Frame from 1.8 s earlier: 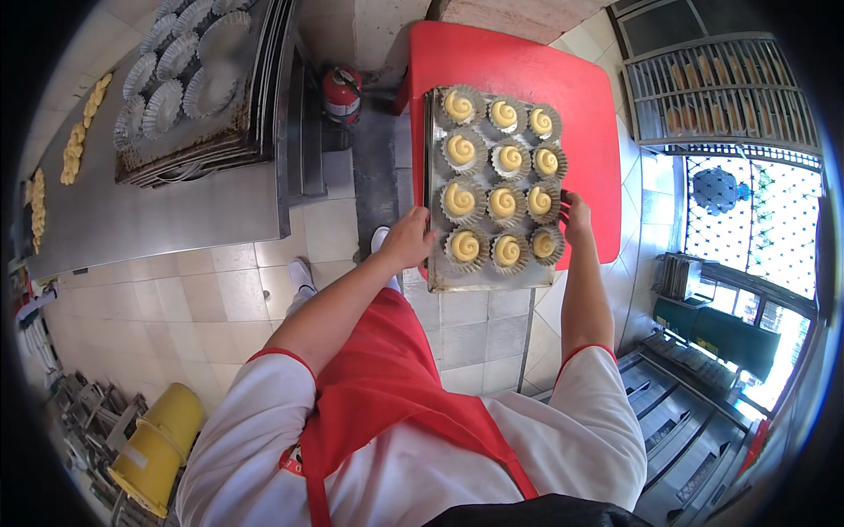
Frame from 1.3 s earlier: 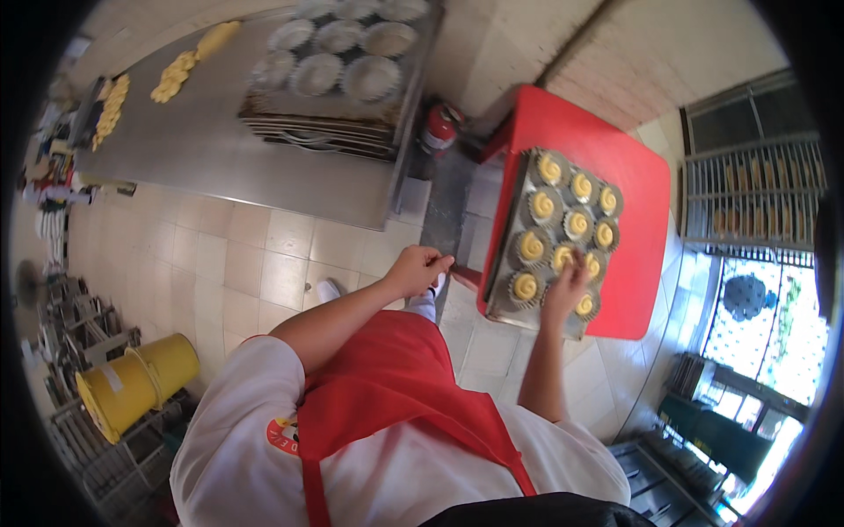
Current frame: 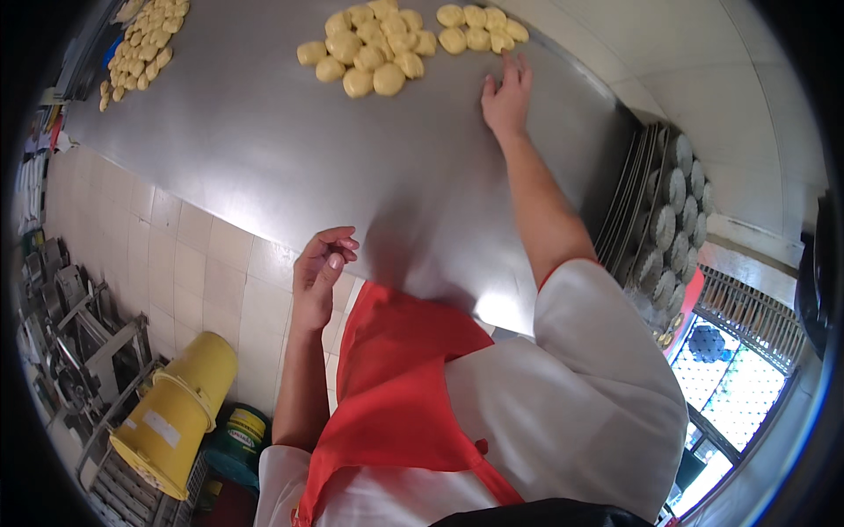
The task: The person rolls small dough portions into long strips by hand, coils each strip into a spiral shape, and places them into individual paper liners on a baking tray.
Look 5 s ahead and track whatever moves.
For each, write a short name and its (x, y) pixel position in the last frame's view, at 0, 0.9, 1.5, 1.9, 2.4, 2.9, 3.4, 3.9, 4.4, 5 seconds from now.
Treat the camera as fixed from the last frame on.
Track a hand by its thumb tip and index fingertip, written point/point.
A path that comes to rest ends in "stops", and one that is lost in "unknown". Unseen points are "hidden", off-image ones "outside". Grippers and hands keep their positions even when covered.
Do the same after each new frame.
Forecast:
yellow dough piece: (502, 42) (430, 244) (413, 256) (447, 235) (478, 189) (458, 257) (407, 357) (456, 375) (592, 304) (653, 270)
left hand: (337, 253)/(352, 230) (375, 234)/(380, 198) (461, 280)/(464, 232) (440, 261)/(458, 221) (456, 164)/(459, 123) (384, 246)/(388, 239) (437, 289)/(429, 275) (458, 364)/(463, 358) (610, 303)/(608, 286) (392, 84)/(408, 67)
right hand: (488, 77)/(497, 56) (408, 247)/(454, 222) (413, 280)/(444, 252) (459, 249)/(481, 215) (518, 156)/(547, 132) (513, 301)/(513, 296) (450, 389)/(441, 380) (478, 386)/(486, 367) (608, 318)/(606, 294) (655, 286)/(662, 275)

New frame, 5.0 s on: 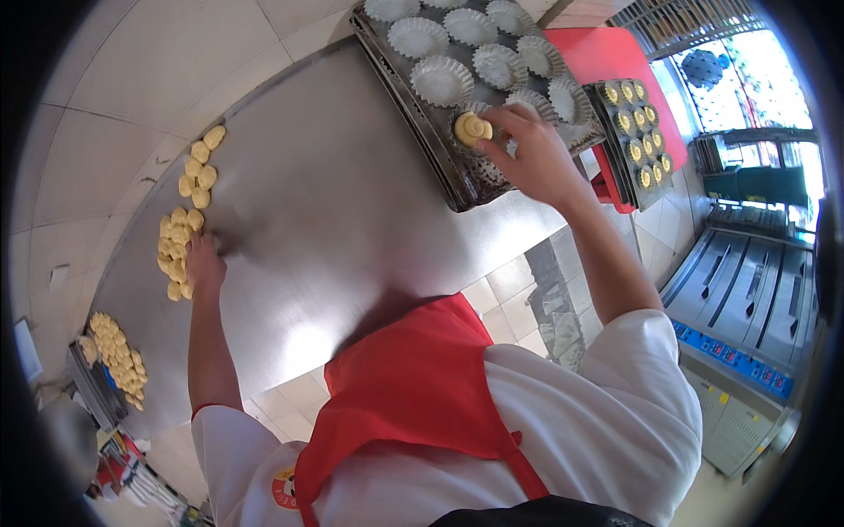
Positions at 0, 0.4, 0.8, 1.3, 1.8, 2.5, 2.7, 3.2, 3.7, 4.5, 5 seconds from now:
yellow dough piece: hidden (212, 259) (342, 304) (323, 217) (314, 219) (302, 226) (331, 275) (349, 385) (364, 407) (396, 373) (463, 213)
left hand: (216, 257)/(211, 238) (216, 259)/(207, 251) (308, 328)/(286, 306) (325, 320)/(294, 293) (302, 193)/(268, 174) (255, 219)/(228, 203) (333, 320)/(303, 292) (325, 329)/(320, 315) (394, 391)/(381, 375) (378, 374)/(382, 349) (424, 240)/(412, 211)
right hand: (485, 142)/(485, 120) (328, 309)/(322, 282) (350, 320)/(335, 290) (283, 217)/(301, 164) (295, 181)/(295, 141) (303, 187)/(302, 144) (370, 278)/(353, 248) (357, 403)/(343, 401) (386, 426)/(372, 414) (423, 378)/(419, 359) (472, 220)/(479, 192)

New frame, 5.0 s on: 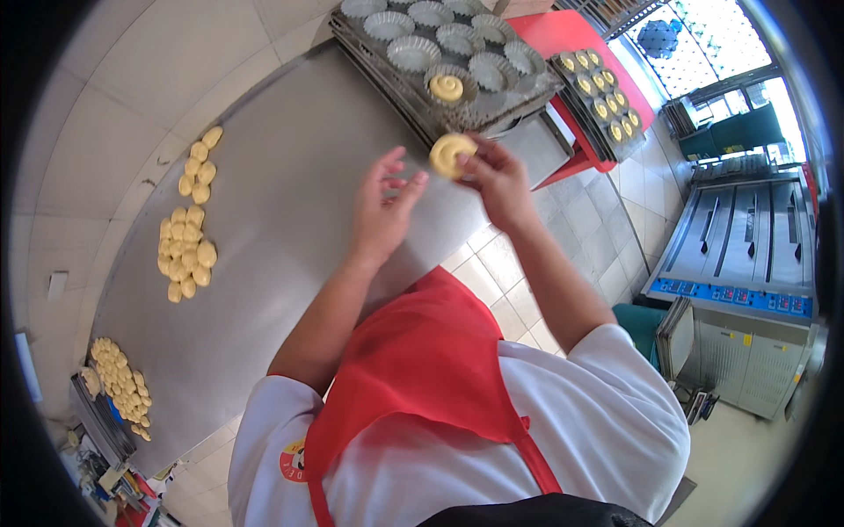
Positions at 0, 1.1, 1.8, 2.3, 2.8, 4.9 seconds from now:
yellow dough piece: (452, 155) (491, 74) stops
yellow dough piece: hidden (297, 221) (306, 220) (319, 241) (334, 271) (348, 353)
left hand: (421, 179)/(406, 160) (287, 226)/(274, 199) (308, 313)/(281, 295) (291, 205)/(258, 195) (319, 274)/(285, 259) (340, 349)/(329, 334)
right hand: (461, 155)/(464, 138) (310, 247)/(297, 210) (275, 208)/(282, 157) (302, 210)/(300, 168) (351, 272)/(338, 236) (348, 339)/(347, 318)

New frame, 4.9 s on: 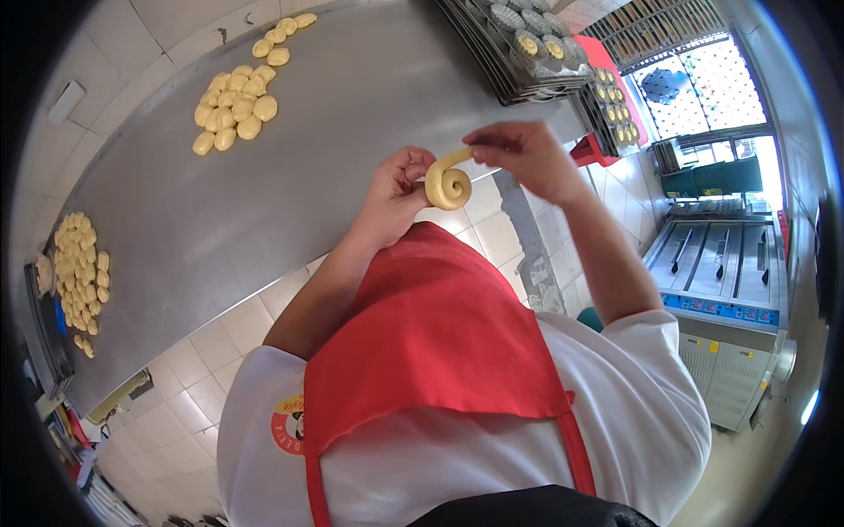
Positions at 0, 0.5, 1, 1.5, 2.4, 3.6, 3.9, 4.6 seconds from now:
yellow dough piece: (448, 184) (498, 42) (502, 20) stops
yellow dough piece: (278, 57) (278, 57) (278, 57) (406, 109) (399, 183) (401, 178) (412, 182) (432, 228)
left hand: (439, 181)/(433, 164) (458, 39)/(441, 29) (261, 82)/(249, 73) (387, 98)/(372, 98) (448, 187)/(432, 154) (386, 195)/(364, 163) (357, 221)/(358, 214) (398, 200)/(390, 191)
right hand: (475, 150)/(467, 142) (508, 38)/(505, 36) (512, 17)/(510, 10) (402, 114)/(402, 87) (386, 200)/(402, 157) (436, 173)/(426, 144) (474, 175)/(469, 169) (487, 241)/(479, 238)

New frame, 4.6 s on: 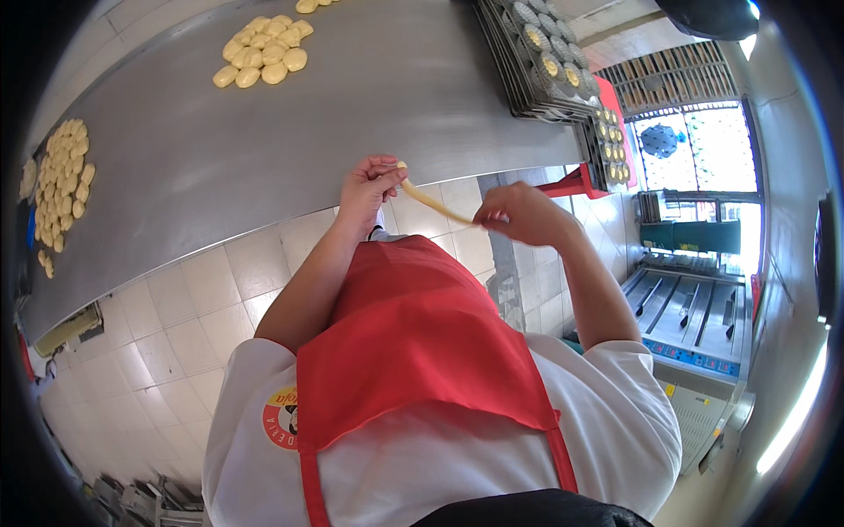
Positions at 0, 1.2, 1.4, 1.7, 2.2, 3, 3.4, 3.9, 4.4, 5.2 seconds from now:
yellow dough piece: (433, 203) (516, 126) (554, 83) (591, 83) stops
yellow dough piece: outside outside outside outside outside (404, 140) (404, 80) (405, 77) (417, 99) (428, 162)
left hand: (404, 172)/(397, 162) (512, 102)/(516, 111) (542, 58)/(540, 64) (405, 16)/(391, 5) outside (363, 142)/(353, 124) (432, 115)/(423, 84) (412, 56)/(396, 33) (393, 79)/(369, 56) (404, 142)/(397, 133)
right hand: (484, 224)/(477, 220) (538, 115)/(522, 115) (570, 82)/(560, 81) (594, 82)/(592, 82) (590, 96)/(588, 92) (389, 166)/(406, 131) (396, 70)/(428, 53) (408, 61)/(419, 37) (430, 91)/(439, 63) (486, 159)/(480, 155)

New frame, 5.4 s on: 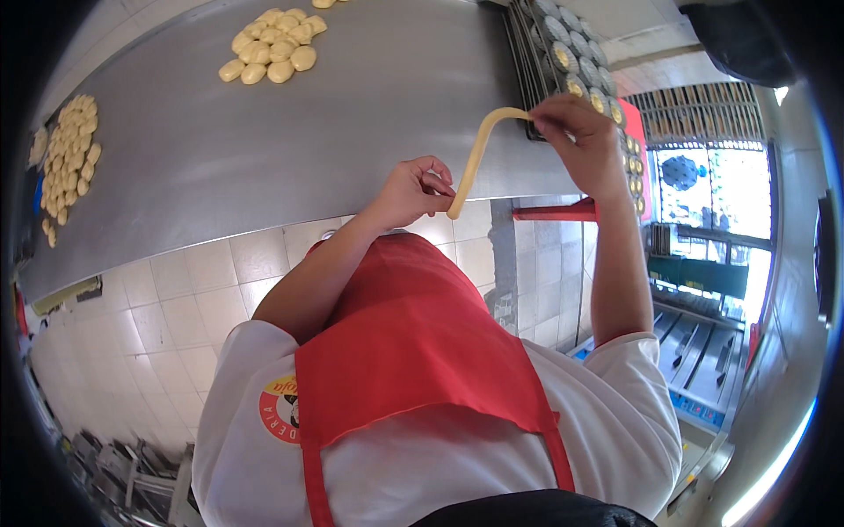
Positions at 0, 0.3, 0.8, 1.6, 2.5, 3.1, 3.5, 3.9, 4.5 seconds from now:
yellow dough piece: (480, 138) (477, 185) (520, 95) (555, 30) stops
yellow dough piece: outside outside outside hidden (393, 127) (405, 151) (412, 175) (385, 120) (411, 197)
left hand: (451, 196)/(445, 180) (464, 183)/(464, 169) (523, 77)/(521, 77) outside (350, 164)/(334, 134) (427, 107)/(416, 76) (394, 188)/(393, 153) (385, 89)/(370, 61) (397, 157)/(392, 142)
right hand: (533, 137)/(530, 127) (519, 155)/(515, 144) (540, 89)/(533, 84) (555, 77)/(553, 67) (387, 111)/(425, 82) (417, 116)/(439, 90) (426, 194)/(436, 156) (437, 87)/(451, 65) (483, 198)/(477, 194)

